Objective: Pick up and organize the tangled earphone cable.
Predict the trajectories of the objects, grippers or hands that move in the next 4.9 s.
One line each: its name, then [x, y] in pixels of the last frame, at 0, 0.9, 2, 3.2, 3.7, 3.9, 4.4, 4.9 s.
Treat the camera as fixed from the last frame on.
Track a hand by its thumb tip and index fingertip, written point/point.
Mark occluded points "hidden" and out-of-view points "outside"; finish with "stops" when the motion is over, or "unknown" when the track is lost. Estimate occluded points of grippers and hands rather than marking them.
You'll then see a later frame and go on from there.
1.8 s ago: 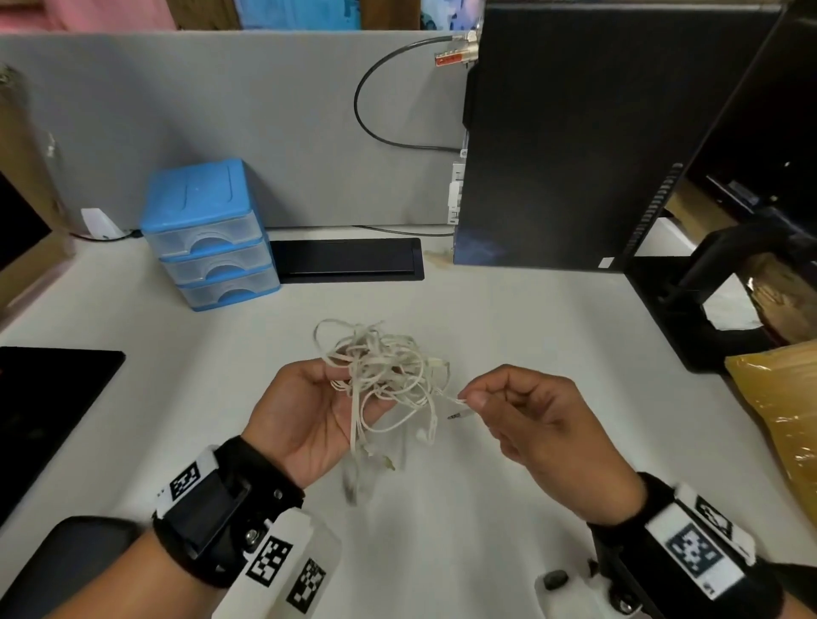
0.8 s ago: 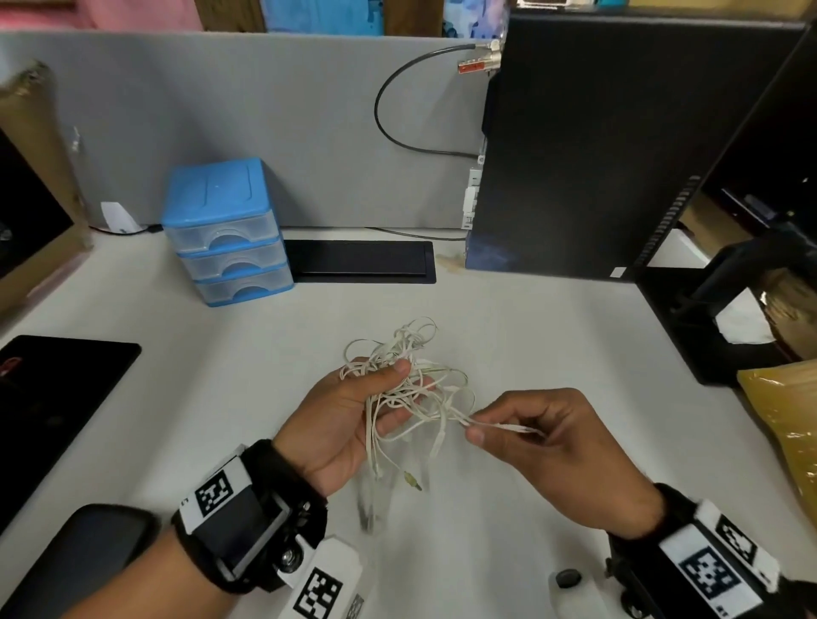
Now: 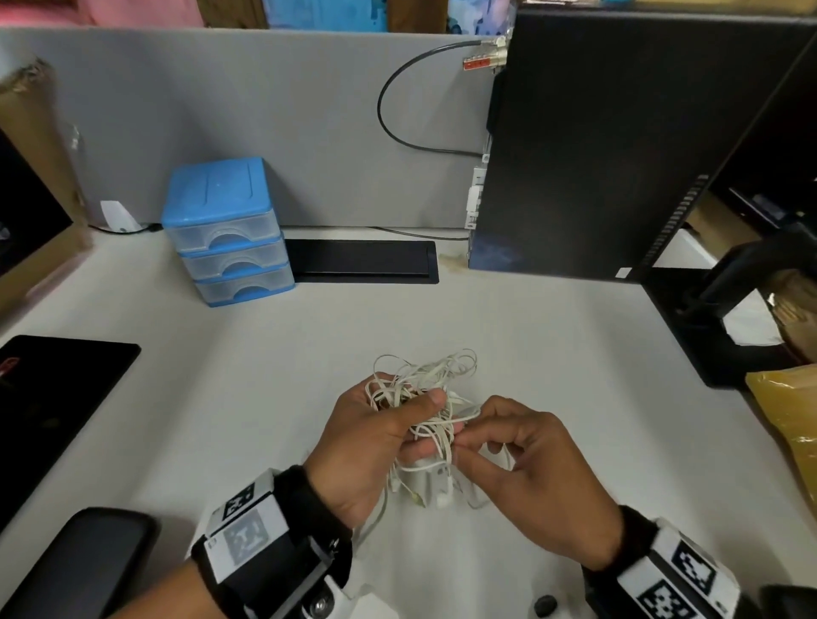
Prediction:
tangled white earphone cable: [421, 406] [434, 400] [429, 378] [441, 401] [434, 395] [433, 390] [436, 393] [436, 396]
left hand: [445, 393]/[436, 394] [460, 450]/[436, 390] [422, 377]/[418, 359] [437, 381]/[436, 376] [460, 422]/[434, 381] [453, 412]/[429, 381] [459, 414]/[434, 385] [455, 423]/[425, 397]
right hand: [450, 458]/[447, 459] [470, 422]/[480, 435] [477, 423]/[496, 437] [468, 424]/[470, 425] [469, 419]/[475, 426] [477, 426]/[478, 425] [481, 408]/[478, 426] [458, 428]/[462, 428]

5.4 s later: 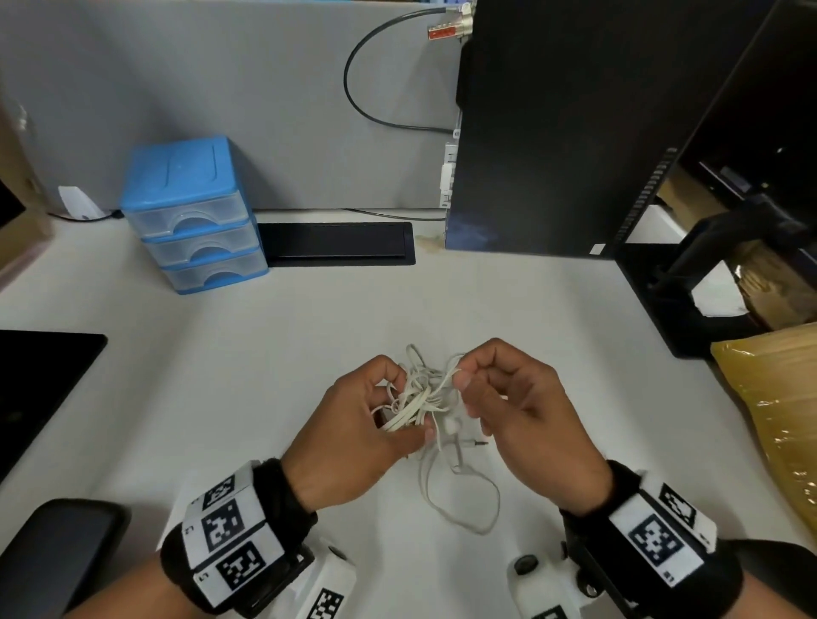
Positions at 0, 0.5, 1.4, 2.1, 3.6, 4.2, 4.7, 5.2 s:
tangled white earphone cable: [421, 401] [416, 383] [414, 352] [411, 360] [415, 410] [434, 406] [427, 411] [422, 421]
left hand: [436, 431]/[408, 403] [424, 376]/[411, 371] [408, 368]/[407, 338] [408, 369]/[393, 350] [432, 407]/[408, 388] [425, 407]/[413, 384] [431, 418]/[418, 389] [428, 392]/[417, 393]
right hand: [458, 372]/[461, 387] [431, 401]/[456, 421] [421, 405]/[421, 425] [459, 369]/[464, 375] [463, 375]/[471, 387] [507, 347]/[494, 347] [462, 387]/[463, 391] [449, 399]/[451, 418]

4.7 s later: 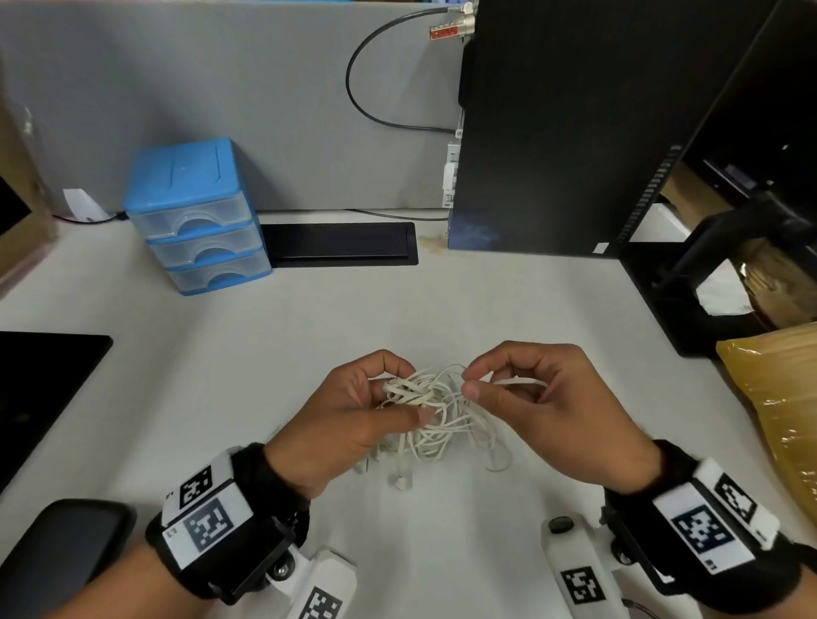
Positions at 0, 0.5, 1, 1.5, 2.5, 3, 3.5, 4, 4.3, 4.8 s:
tangled white earphone cable: [431, 411] [427, 420] [421, 425] [426, 429] [434, 412] [421, 414] [422, 414] [417, 415] [418, 420] [425, 427]
left hand: [435, 418]/[422, 389] [432, 391]/[422, 392] [431, 381]/[429, 392] [440, 403]/[435, 401] [444, 417]/[430, 383] [417, 404]/[418, 389] [426, 400]/[422, 388] [426, 400]/[415, 386] [437, 405]/[415, 393] [441, 400]/[435, 400]
right hand: [466, 386]/[467, 391] [454, 399]/[456, 417] [444, 414]/[453, 416] [438, 402]/[435, 424] [460, 376]/[465, 397] [450, 402]/[458, 420] [454, 406]/[449, 401] [442, 414]/[435, 417] [443, 401]/[436, 408] [474, 364]/[473, 377]

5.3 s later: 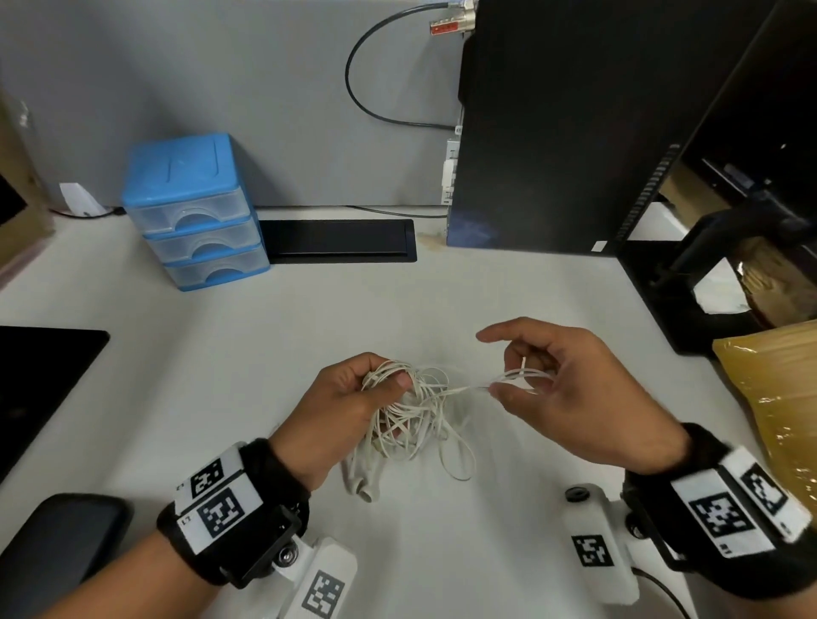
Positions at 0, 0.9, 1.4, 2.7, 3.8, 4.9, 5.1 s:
tangled white earphone cable: [406, 413] [368, 384] [393, 359] [411, 378] [422, 400] [367, 390] [338, 363]
left hand: [407, 381]/[411, 386] [367, 356]/[371, 345] [390, 376]/[387, 335] [416, 378]/[412, 357] [428, 397]/[422, 388] [382, 346]/[379, 369] [353, 321]/[352, 343]
right hand: [492, 387]/[477, 343] [634, 257]/[614, 298] [514, 338]/[523, 331] [463, 371]/[468, 387] [448, 392]/[464, 375] [641, 226]/[622, 283] [688, 216]/[666, 268]

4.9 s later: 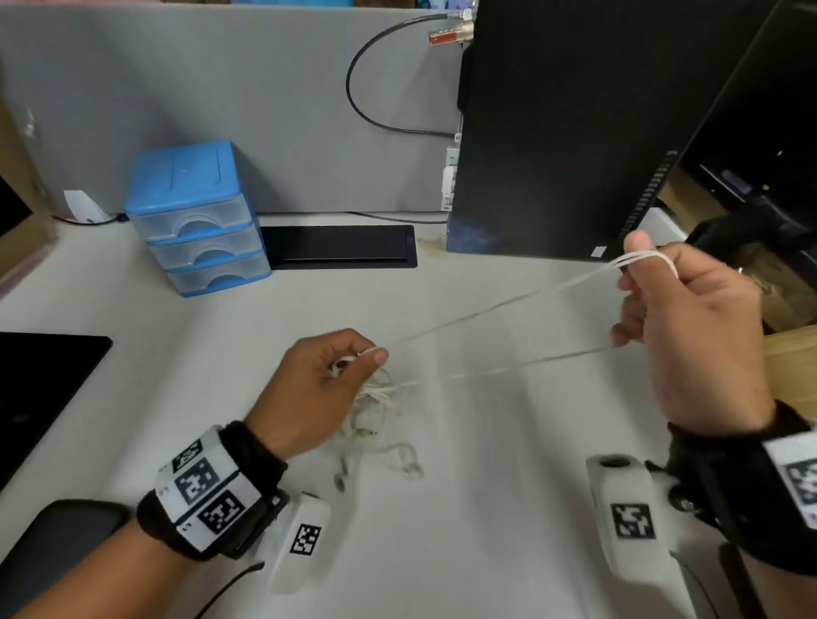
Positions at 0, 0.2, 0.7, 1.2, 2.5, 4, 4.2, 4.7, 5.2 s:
tangled white earphone cable: [368, 396] [339, 369] [396, 419] [410, 418] [405, 440] [397, 430] [395, 426] [389, 419] [352, 374]
left hand: [383, 352]/[380, 375] [354, 327]/[352, 349] [422, 391]/[439, 387] [410, 446]/[436, 382] [409, 414]/[419, 385] [395, 397]/[397, 378] [402, 399]/[401, 379] [383, 394]/[378, 378] [342, 360]/[337, 344]
right hand: [639, 233]/[621, 290] [686, 223]/[664, 274] [436, 405]/[427, 339] [452, 389]/[449, 399] [448, 387]/[429, 393] [428, 421]/[447, 425] [413, 425]/[441, 436] [439, 410]/[450, 417] [520, 341]/[582, 362]

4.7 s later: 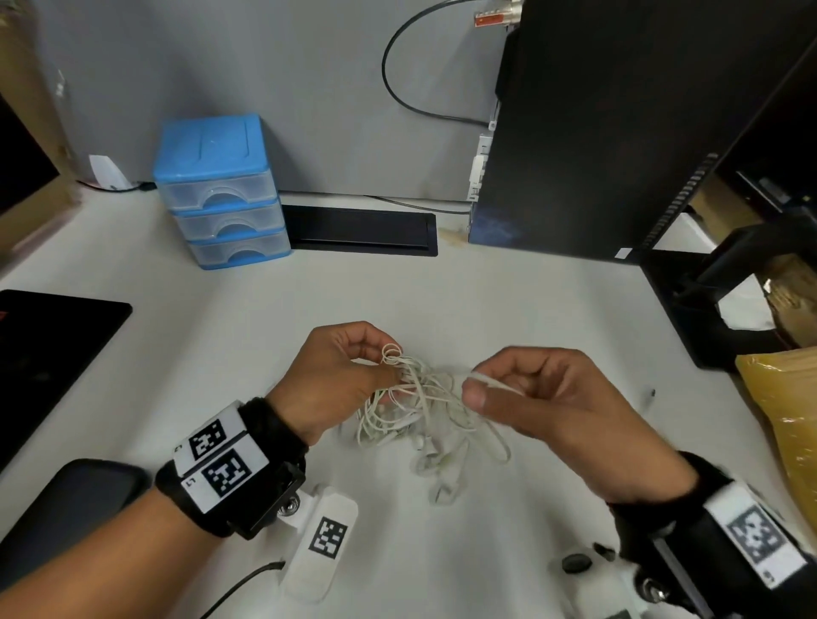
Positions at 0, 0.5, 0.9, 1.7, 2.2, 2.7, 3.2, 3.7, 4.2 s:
tangled white earphone cable: [411, 403] [376, 356] [379, 352] [388, 353] [423, 386] [418, 418] [374, 342] [399, 348] [402, 373]
left hand: [403, 379]/[399, 363] [363, 342]/[360, 326] [360, 338]/[357, 322] [371, 336]/[368, 315] [414, 363]/[412, 346] [412, 387]/[427, 365] [362, 311]/[368, 290] [399, 329]/[396, 298] [414, 356]/[393, 338]
right hand: [466, 397]/[476, 405] [553, 334]/[616, 360] [683, 266]/[682, 273] [569, 366]/[536, 344] [459, 385]/[455, 372] [501, 338]/[498, 354] [563, 335]/[566, 337] [408, 422]/[439, 430] [464, 370]/[465, 393]

